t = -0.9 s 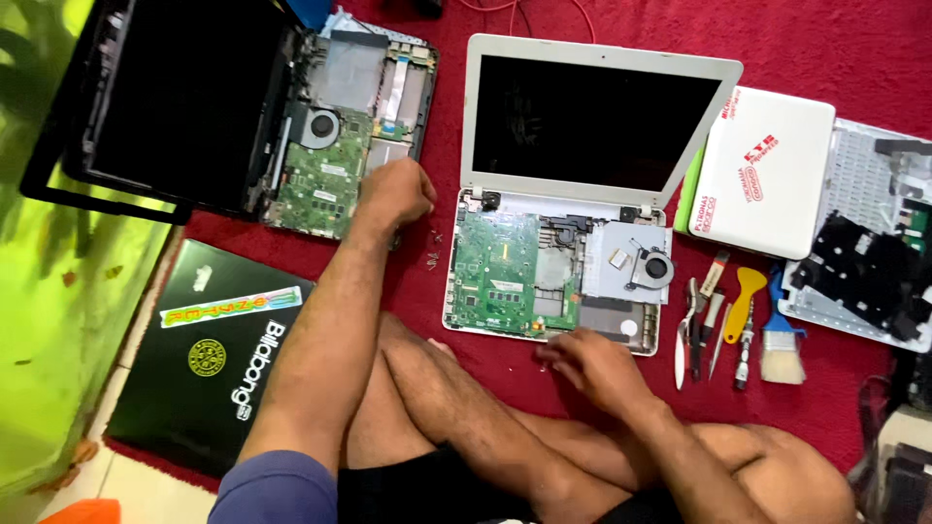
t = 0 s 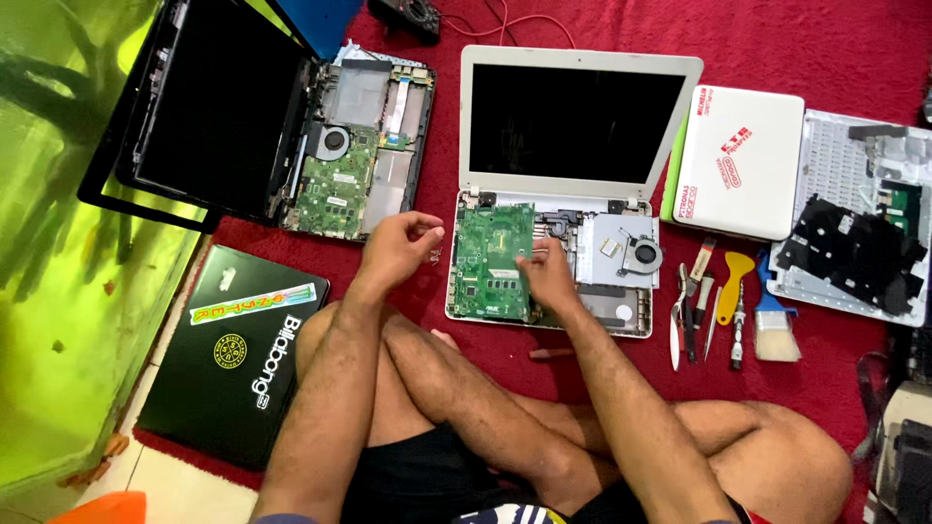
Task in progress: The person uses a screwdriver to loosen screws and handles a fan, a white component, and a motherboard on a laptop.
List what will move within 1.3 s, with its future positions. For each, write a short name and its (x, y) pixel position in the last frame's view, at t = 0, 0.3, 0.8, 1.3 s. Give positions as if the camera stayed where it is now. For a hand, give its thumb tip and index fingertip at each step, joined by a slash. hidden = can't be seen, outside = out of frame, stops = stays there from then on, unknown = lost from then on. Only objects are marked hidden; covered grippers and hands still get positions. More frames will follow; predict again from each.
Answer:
green laptop motherboard: (492, 262) (500, 256) (534, 259) (591, 271)
left hand: (443, 237)/(444, 225) (447, 262)/(456, 261) (456, 287)/(462, 281) (466, 283)/(466, 274)
right hand: (519, 262)/(536, 245) (531, 242)/(540, 232) (571, 256)/(574, 242) (630, 289)/(640, 272)

